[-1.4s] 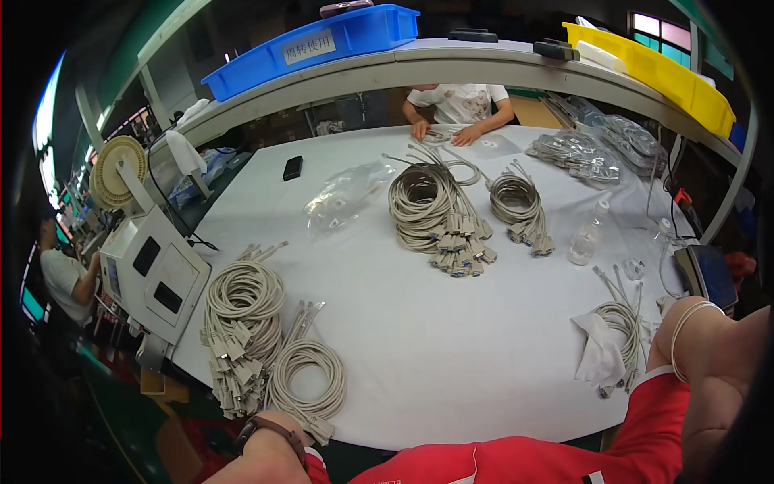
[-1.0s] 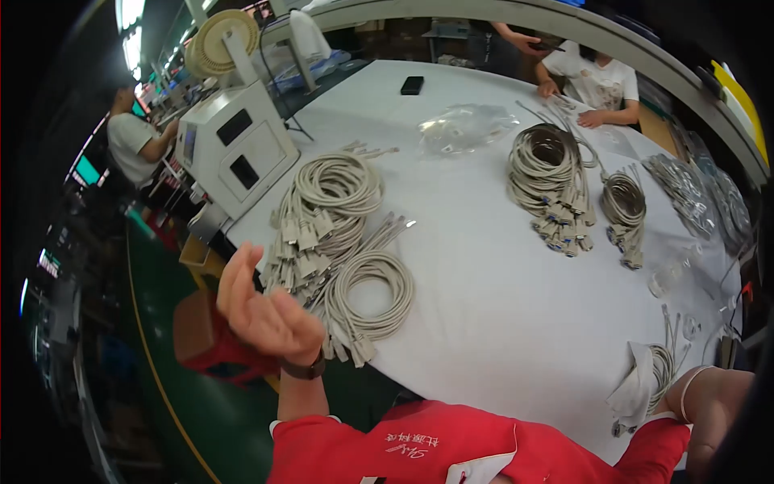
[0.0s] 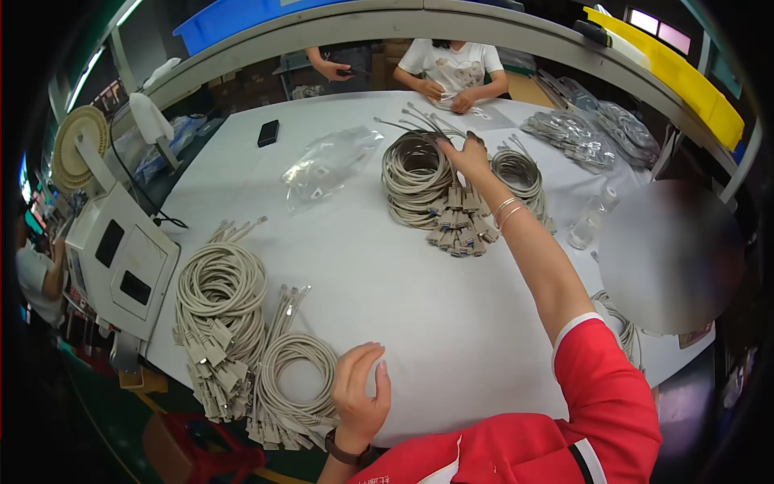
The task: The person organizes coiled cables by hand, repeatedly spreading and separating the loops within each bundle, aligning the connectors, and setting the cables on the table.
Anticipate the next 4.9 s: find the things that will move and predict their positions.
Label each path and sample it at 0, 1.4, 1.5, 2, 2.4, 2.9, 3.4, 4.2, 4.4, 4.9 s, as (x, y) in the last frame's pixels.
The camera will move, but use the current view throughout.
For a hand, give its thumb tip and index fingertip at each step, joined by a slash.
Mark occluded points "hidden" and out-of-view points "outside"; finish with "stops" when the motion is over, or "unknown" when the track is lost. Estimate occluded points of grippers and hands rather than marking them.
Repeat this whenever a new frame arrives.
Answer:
large bundle of coiled gray cables: (428, 173) (424, 176) (435, 196) (505, 353) (487, 365) (478, 352) (471, 350) (471, 349) (472, 349) (433, 206)
left hand: (378, 366)/(377, 351) (410, 348)/(401, 326) (395, 335)/(381, 308) (478, 323)/(449, 262) (527, 333)/(529, 256) (447, 240)/(457, 237) (429, 245)/(441, 235) (397, 266)/(434, 258) (392, 263)/(434, 258) (370, 302)/(384, 286)
right hand: (438, 143)/(464, 139) (446, 169)/(455, 138) (462, 183)/(465, 142) (475, 356)/(461, 331) (454, 310)/(442, 287) (424, 281)/(415, 262) (438, 310)/(425, 291) (463, 360)/(445, 346) (462, 361)/(444, 349) (435, 198)/(426, 192)

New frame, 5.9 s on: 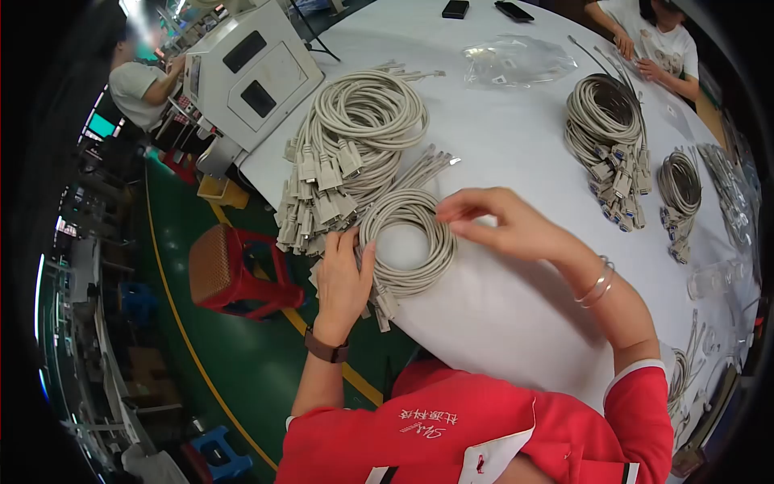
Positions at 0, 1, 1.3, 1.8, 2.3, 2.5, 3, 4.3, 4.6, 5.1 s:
bundle of coiled gray cables with white ties: (403, 246) (415, 274) (500, 279) (587, 306) (605, 308) (598, 307) (604, 308) (581, 357) (583, 365) (598, 373)
left hand: (371, 246)/(355, 232) (400, 304)/(374, 289) (482, 351)/(480, 309) (612, 243)/(618, 241) (611, 203)/(638, 217) unknown
right hand: (459, 223)/(448, 207) (369, 288)/(382, 282) (492, 288)/(471, 278) (584, 366)/(567, 335) (601, 367)/(588, 345) (604, 369)/(590, 347) (607, 355)/(618, 315) (592, 347)/(580, 332) (602, 351)/(586, 335) (608, 359)/(591, 345)

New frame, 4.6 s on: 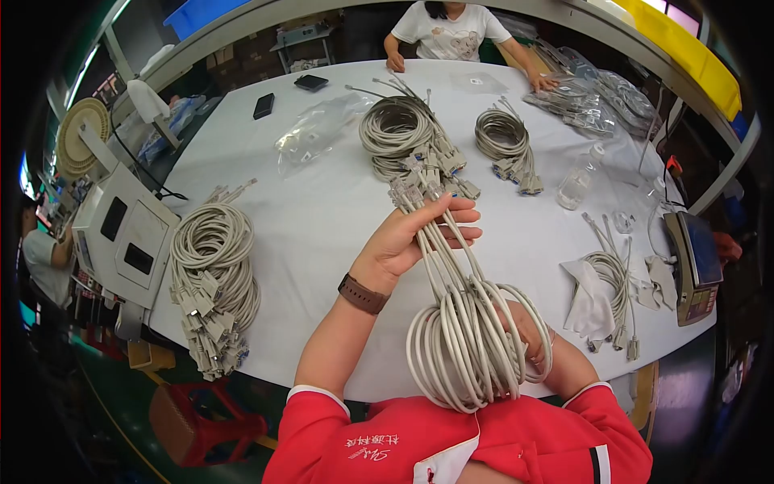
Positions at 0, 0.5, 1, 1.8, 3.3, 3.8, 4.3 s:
bundle of coiled gray cables with white ties: (472, 335) (489, 332) (492, 320) (472, 289) (430, 298) (432, 301) (407, 287)
left hand: (443, 192)/(464, 204) (474, 224)/(475, 223) (468, 243)/(474, 246) (392, 201)/(413, 211) (433, 296)/(448, 265) (426, 293)/(446, 257) (410, 291)/(419, 247)
right hand: (473, 315)/(452, 312) (482, 317)/(459, 317) (480, 317)/(474, 319) (492, 288)/(482, 262) (469, 343)/(490, 296) (483, 337)/(498, 309) (505, 321)/(518, 296)

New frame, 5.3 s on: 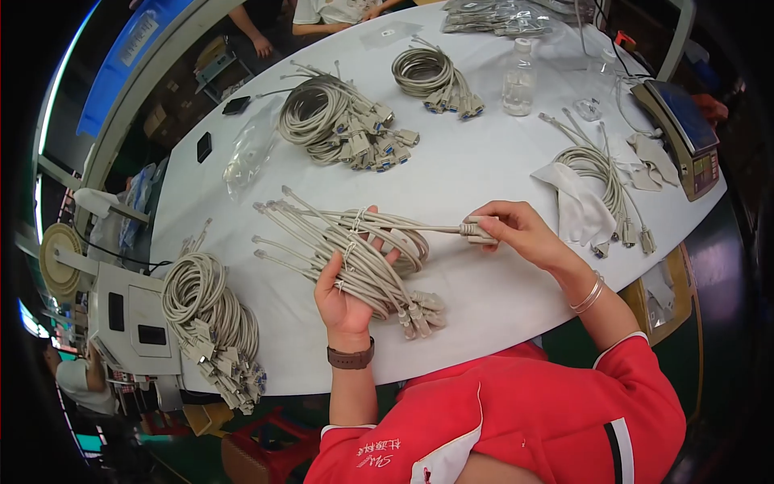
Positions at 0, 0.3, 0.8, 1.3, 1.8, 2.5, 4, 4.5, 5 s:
left hand: (336, 254)/(357, 217) (338, 252)/(352, 211) (358, 259)/(349, 217) (361, 257)/(349, 218) (354, 259)/(347, 220) (348, 257)/(344, 219) (342, 250)/(349, 215) (343, 242)/(352, 210) (343, 242)/(352, 210)
right hand: (481, 224)/(475, 228) (451, 279)/(451, 243) (460, 272)/(447, 248) (435, 295)/(436, 267) (455, 262)/(448, 236) (446, 277)/(444, 250) (422, 286)/(417, 259) (463, 228)/(450, 254) (460, 236)/(463, 217)

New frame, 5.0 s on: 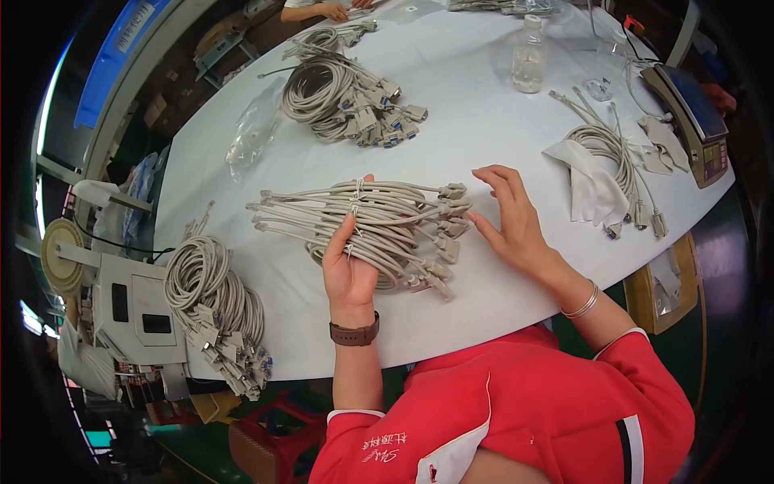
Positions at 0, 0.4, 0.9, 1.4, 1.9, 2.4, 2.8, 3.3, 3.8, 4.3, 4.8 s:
bundle of coiled gray cables with white ties: (373, 230) (370, 229) (371, 227) (371, 230) (403, 235) (411, 222) (416, 225) (397, 244) (413, 235) (382, 247) (407, 239)
left hand: (351, 217)/(360, 184) (352, 216)/(359, 183) (359, 215)/(364, 182) (358, 215)/(362, 182) (396, 230)/(406, 208) (429, 239)/(418, 215) (439, 246)/(431, 220) (405, 261)/(402, 239) (425, 257)/(417, 230) (392, 270)/(391, 248) (427, 261)/(418, 237)
right hand: (473, 210)/(476, 191) (427, 289)/(432, 232) (460, 278)/(435, 255) (453, 286)/(439, 252) (446, 245)/(442, 207) (443, 227)/(429, 202) (464, 221)/(455, 227) (513, 198)/(507, 208) (461, 234)/(453, 230) (497, 209)/(494, 206) (449, 231)/(439, 224)

